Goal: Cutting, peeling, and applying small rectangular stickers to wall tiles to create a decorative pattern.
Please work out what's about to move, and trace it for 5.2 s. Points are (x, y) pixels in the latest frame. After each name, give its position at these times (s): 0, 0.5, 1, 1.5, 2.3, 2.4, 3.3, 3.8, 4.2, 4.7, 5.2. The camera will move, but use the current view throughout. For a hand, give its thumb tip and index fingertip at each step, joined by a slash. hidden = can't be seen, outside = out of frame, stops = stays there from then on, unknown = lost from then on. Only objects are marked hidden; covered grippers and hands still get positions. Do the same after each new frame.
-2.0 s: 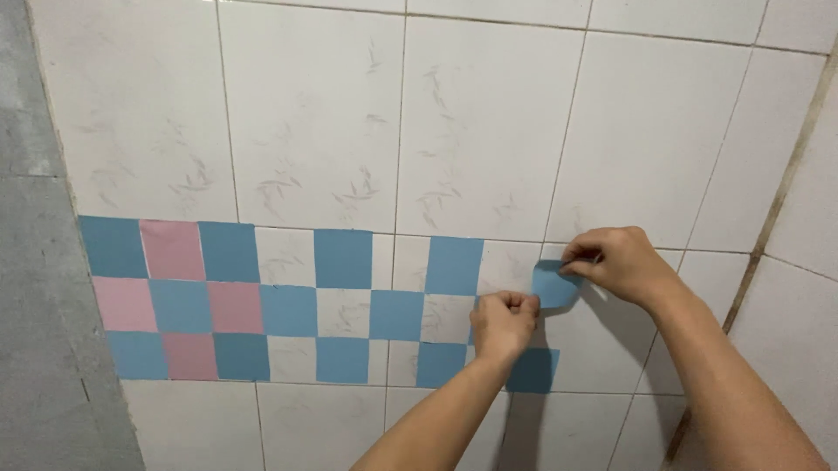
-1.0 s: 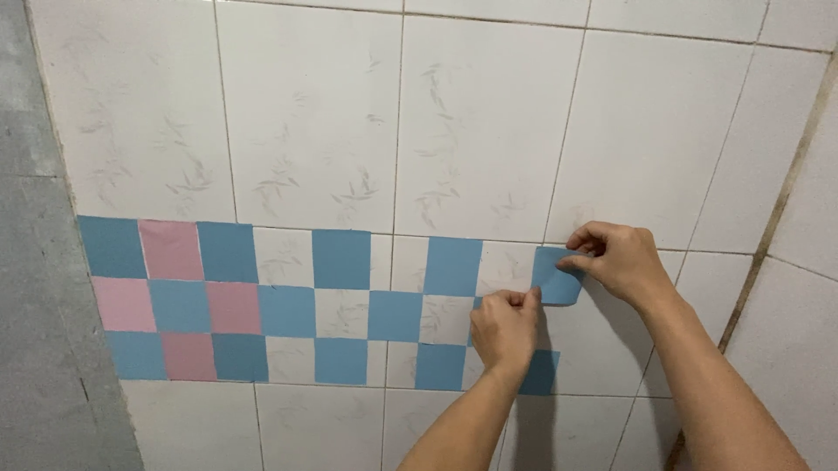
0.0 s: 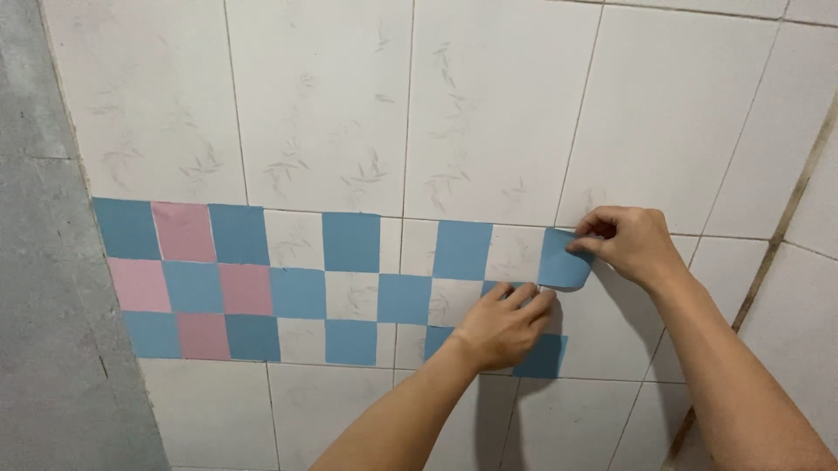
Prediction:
left hand: (532, 320)/(544, 312) (530, 314)/(546, 300) (533, 313)/(557, 292) (530, 314)/(558, 296) (526, 345)/(546, 284) (520, 359)/(538, 298) (382, 365)/(406, 343) (396, 334)/(421, 305) (462, 315)/(485, 293) (510, 222)/(518, 219) (513, 310)/(522, 311)
right hand: (579, 248)/(577, 234) (577, 246)/(578, 234) (573, 247)/(582, 231) (575, 254)/(572, 245) (570, 283)/(567, 250) (568, 283)/(569, 248) (540, 293)/(546, 264) (556, 265)/(591, 257) (570, 270)/(589, 274) stops

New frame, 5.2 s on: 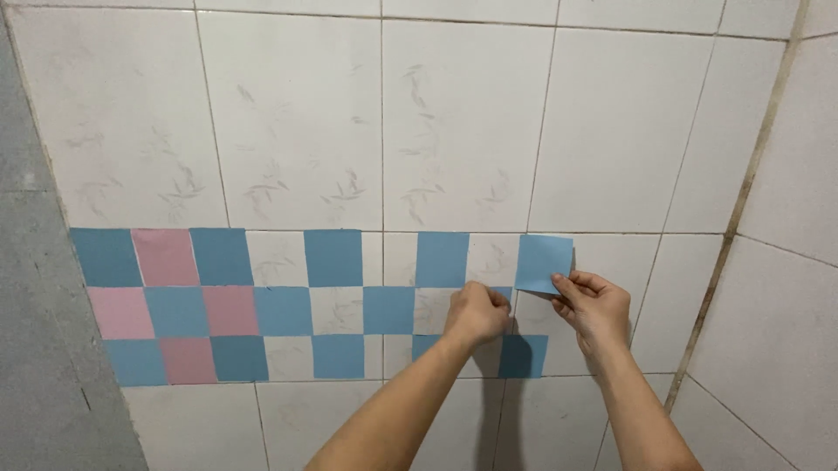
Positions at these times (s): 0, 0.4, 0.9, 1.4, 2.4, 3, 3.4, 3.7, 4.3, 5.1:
left hand: (498, 313)/(507, 314) (486, 308)/(500, 303) (493, 304)/(509, 293) (495, 297)/(527, 265) (495, 302)/(525, 269) (491, 319)/(517, 287) (488, 320)/(515, 291) (486, 323)/(514, 293) (481, 358)/(474, 356) (478, 349)/(465, 354)
right hand: (551, 276)/(562, 278) (551, 275)/(562, 280) (550, 274)/(563, 277) (550, 273)/(562, 277) (547, 269)/(544, 263) (543, 263)/(569, 250) (553, 263)/(576, 257) (575, 259)/(575, 257) (560, 258)/(585, 240) (553, 256)/(562, 254)

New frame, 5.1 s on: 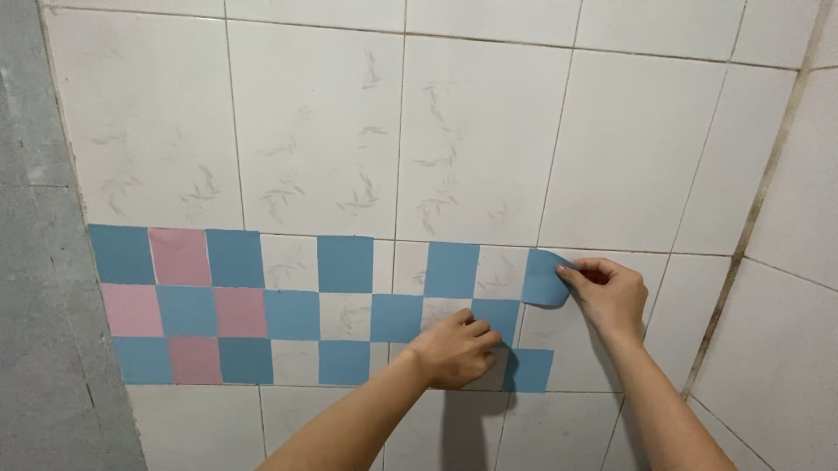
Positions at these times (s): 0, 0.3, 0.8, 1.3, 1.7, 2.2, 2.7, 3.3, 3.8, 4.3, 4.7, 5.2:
left hand: (480, 359)/(468, 363) (490, 359)/(484, 358) (489, 349)/(517, 325) (483, 358)/(515, 329) (487, 353)/(517, 329) (488, 354)/(516, 331) (484, 357)/(517, 331) (522, 312)/(535, 264) (510, 347)/(533, 292) (533, 314)/(546, 262) (456, 347)/(488, 287) (474, 331)/(489, 260)
right hand: (558, 269)/(568, 267) (556, 270)/(566, 267) (558, 271)/(567, 264) (561, 271)/(570, 264) (558, 270)/(569, 263) (558, 267)/(570, 261) (570, 264)/(607, 244) (540, 342)/(544, 299) (549, 307)/(558, 268) (542, 299)/(545, 261) (522, 307)/(558, 263) (506, 290)/(535, 249)

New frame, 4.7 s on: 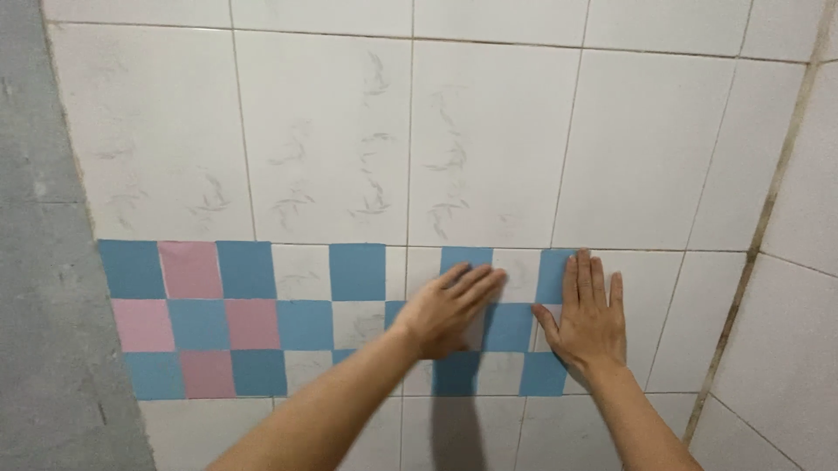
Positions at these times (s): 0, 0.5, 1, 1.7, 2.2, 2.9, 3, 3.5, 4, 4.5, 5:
left hand: (469, 349)/(499, 287) (486, 332)/(499, 260) (339, 391)/(362, 334) (202, 430)/(234, 385) (328, 390)/(351, 365) (501, 357)/(528, 327) (506, 354)/(532, 321) (486, 349)/(509, 314) (492, 348)/(517, 316) (495, 349)/(524, 322) (494, 345)/(530, 319)
right hand: (533, 306)/(568, 261) (516, 290)/(545, 248) (548, 294)/(577, 258) (560, 287)/(588, 282) (570, 285)/(578, 290) (577, 292)/(587, 293) (576, 291)/(585, 292) stops

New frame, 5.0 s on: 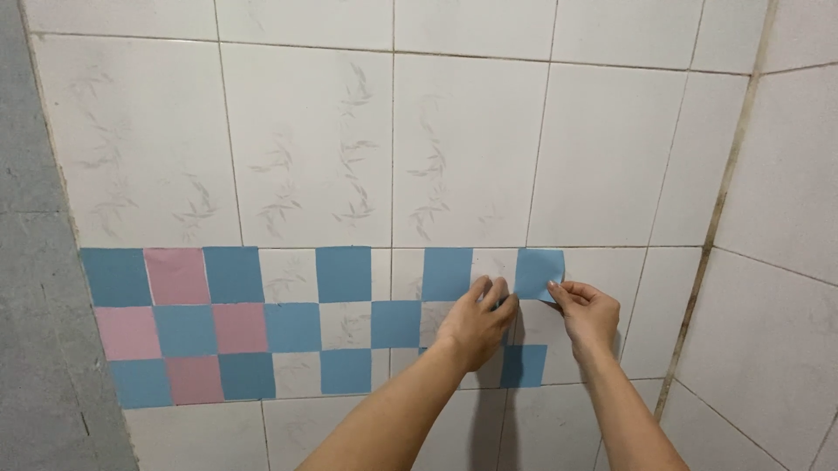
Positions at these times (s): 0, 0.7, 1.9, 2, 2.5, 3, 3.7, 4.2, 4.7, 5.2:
left hand: (475, 341)/(508, 315) (481, 332)/(509, 312) (502, 292)/(518, 265) (503, 290)/(519, 264) (501, 295)/(516, 268) (494, 302)/(516, 272) (490, 303)/(516, 274) (482, 311)/(514, 276) (476, 313)/(515, 274) (478, 316)/(525, 278)
right hand: (546, 286)/(557, 286) (548, 287)/(558, 286) (536, 300)/(527, 268) (531, 308)/(519, 269) (516, 296)/(537, 257) (530, 297)/(547, 258) (544, 267)/(567, 261) (554, 268)/(563, 264) (558, 264)/(565, 262) (561, 263)/(567, 264)

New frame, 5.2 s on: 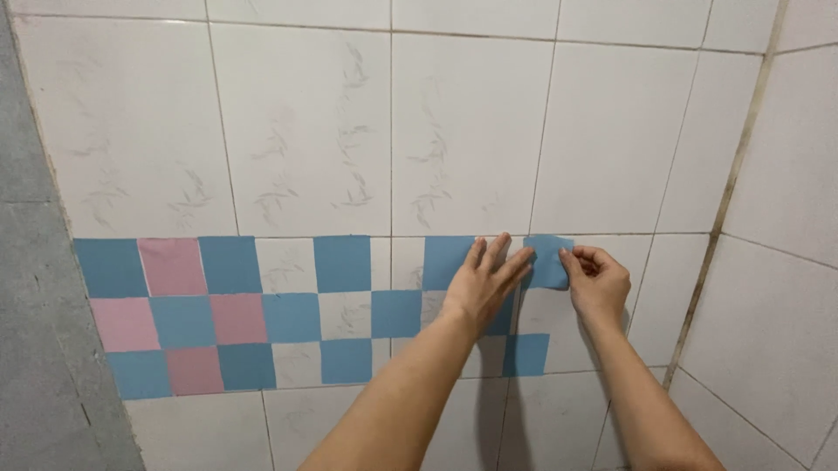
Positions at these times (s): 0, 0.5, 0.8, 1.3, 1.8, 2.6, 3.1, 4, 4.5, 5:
left hand: (478, 306)/(526, 268) (459, 310)/(526, 254) (462, 307)/(520, 268) (462, 306)/(517, 277) (459, 312)/(517, 282) (464, 318)/(516, 285) (462, 318)/(517, 286) (472, 304)/(519, 279) (499, 279)/(529, 252) (487, 282)/(515, 253)
right hand: (563, 252)/(569, 253) (559, 251)/(566, 251) (556, 249)/(563, 250) (553, 249)/(560, 249) (554, 250)/(562, 251) (556, 251)/(562, 252) (565, 261)/(598, 244) (514, 293)/(525, 250) (534, 285)/(539, 241) (527, 277)/(540, 236)

